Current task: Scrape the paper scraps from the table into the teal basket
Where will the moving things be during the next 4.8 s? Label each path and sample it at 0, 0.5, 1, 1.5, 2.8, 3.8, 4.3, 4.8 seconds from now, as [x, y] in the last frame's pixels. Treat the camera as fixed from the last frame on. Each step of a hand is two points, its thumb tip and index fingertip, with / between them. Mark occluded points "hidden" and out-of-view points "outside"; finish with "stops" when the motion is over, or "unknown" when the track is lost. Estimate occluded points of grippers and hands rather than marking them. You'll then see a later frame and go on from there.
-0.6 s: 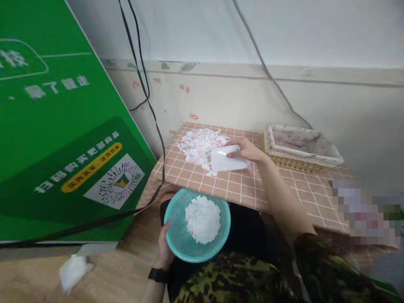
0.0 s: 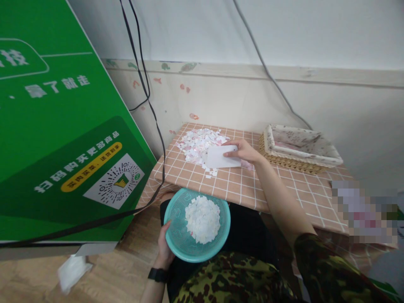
teal plastic basket: [197, 226] [197, 226] [200, 229] [200, 225] [200, 228] [202, 229] stops
white plastic scraper: [223, 157] [233, 157] [228, 167] [222, 169] [224, 159] [231, 170] [228, 167] [227, 166]
right hand: [226, 155]/[222, 147] [237, 155]/[236, 147] [232, 165]/[231, 156] [228, 168]/[226, 159] [227, 156]/[224, 149] [238, 167]/[235, 159] [234, 165]/[233, 156] [233, 164]/[233, 155]

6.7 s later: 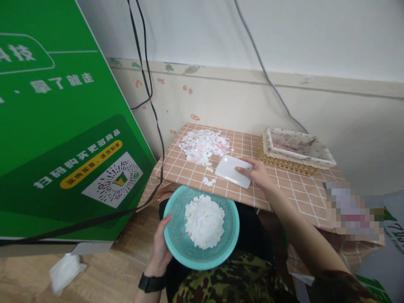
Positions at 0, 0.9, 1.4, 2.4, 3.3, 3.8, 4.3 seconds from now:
white plastic scraper: [233, 171] [219, 181] [221, 153] [221, 151] [218, 159] [224, 160] [221, 167]
right hand: [238, 168]/[237, 161] [225, 178]/[221, 170] [225, 151]/[224, 143] [225, 148]/[223, 141] [222, 158]/[218, 152] [230, 158]/[226, 151] [225, 165]/[225, 157]

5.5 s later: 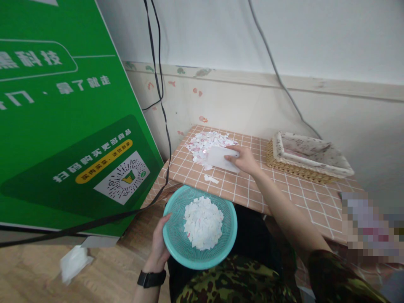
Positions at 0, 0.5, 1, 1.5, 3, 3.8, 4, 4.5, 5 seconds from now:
white plastic scraper: [223, 159] [223, 157] [223, 156] [221, 156] [224, 161] [228, 176] [229, 180] [229, 179] [236, 176]
right hand: [226, 156]/[224, 148] [229, 156]/[224, 149] [229, 154]/[225, 147] [226, 156]/[221, 150] [229, 160]/[225, 155] [238, 177]/[234, 172] [239, 180]/[234, 175] [239, 181]/[233, 175] [241, 174]/[240, 166]

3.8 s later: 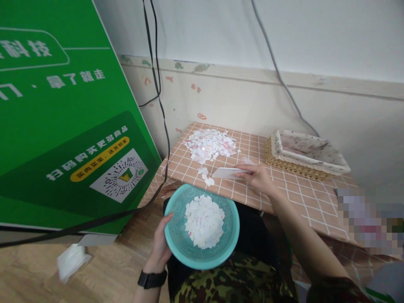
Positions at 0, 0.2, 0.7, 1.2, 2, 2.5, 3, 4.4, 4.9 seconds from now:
teal plastic basket: [202, 226] [202, 227] [203, 226] [203, 226] [198, 223] [197, 222] [195, 221] stops
white plastic scraper: [227, 173] [228, 177] [228, 177] [235, 174] [226, 177] [226, 168] [223, 169] [217, 169] [213, 160]
left hand: [175, 215]/[180, 213] [175, 215]/[180, 213] [176, 215]/[181, 212] [176, 214]/[180, 212] [171, 213]/[176, 209] [169, 211]/[175, 208] [167, 210]/[172, 209] stops
right hand: [237, 174]/[233, 170] [238, 177]/[233, 173] [238, 179]/[232, 173] [240, 172]/[239, 163] [232, 175]/[232, 166] [231, 166]/[231, 159] [228, 167]/[227, 159] [223, 167]/[222, 159] [219, 160]/[214, 152]

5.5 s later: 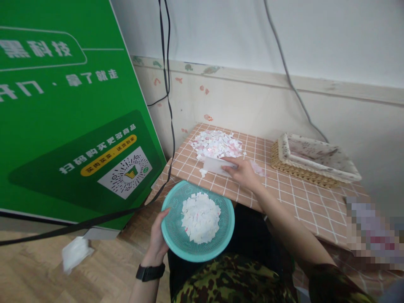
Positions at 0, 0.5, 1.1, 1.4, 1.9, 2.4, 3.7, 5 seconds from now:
teal plastic basket: [198, 221] [198, 221] [200, 222] [200, 222] [200, 222] [200, 223] [196, 220] [210, 230]
white plastic scraper: [219, 167] [223, 169] [217, 164] [216, 163] [213, 167] [223, 170] [215, 174] [266, 160]
left hand: [172, 211]/[175, 209] [173, 211]/[177, 208] [173, 212]/[177, 209] [173, 212]/[178, 209] [173, 212]/[177, 210] [173, 211]/[177, 209] [169, 208]/[173, 205] [187, 221]/[190, 219]
right hand: [225, 166]/[220, 159] [231, 170]/[224, 164] [225, 166]/[219, 159] [224, 165]/[217, 159] [222, 169]/[216, 163] [229, 169]/[227, 160] [220, 172]/[216, 165] [274, 159]/[275, 153]

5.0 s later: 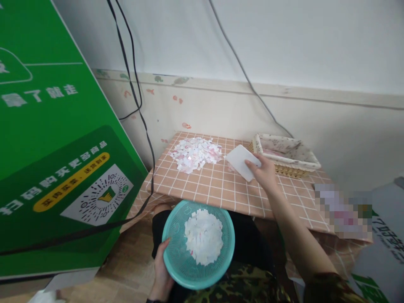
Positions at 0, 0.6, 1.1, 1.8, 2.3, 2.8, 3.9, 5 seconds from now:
teal plastic basket: [198, 244] [203, 247] [212, 249] [220, 250] [219, 250] [214, 247] [206, 246] [200, 243]
white plastic scraper: [242, 162] [237, 168] [226, 161] [222, 164] [225, 166] [225, 169] [218, 164] [200, 172]
left hand: [173, 239]/[176, 237] [178, 241]/[181, 237] [184, 240]/[190, 239] [188, 238]/[196, 235] [188, 238]/[196, 236] [186, 235]/[192, 231] [177, 233]/[183, 231] [172, 238]/[176, 238]
right hand: [248, 161]/[250, 154] [241, 167]/[242, 159] [231, 160]/[230, 153] [229, 164]/[226, 156] [231, 165]/[226, 159] [234, 172]/[230, 166] [227, 166]/[223, 160] [209, 171]/[204, 167]

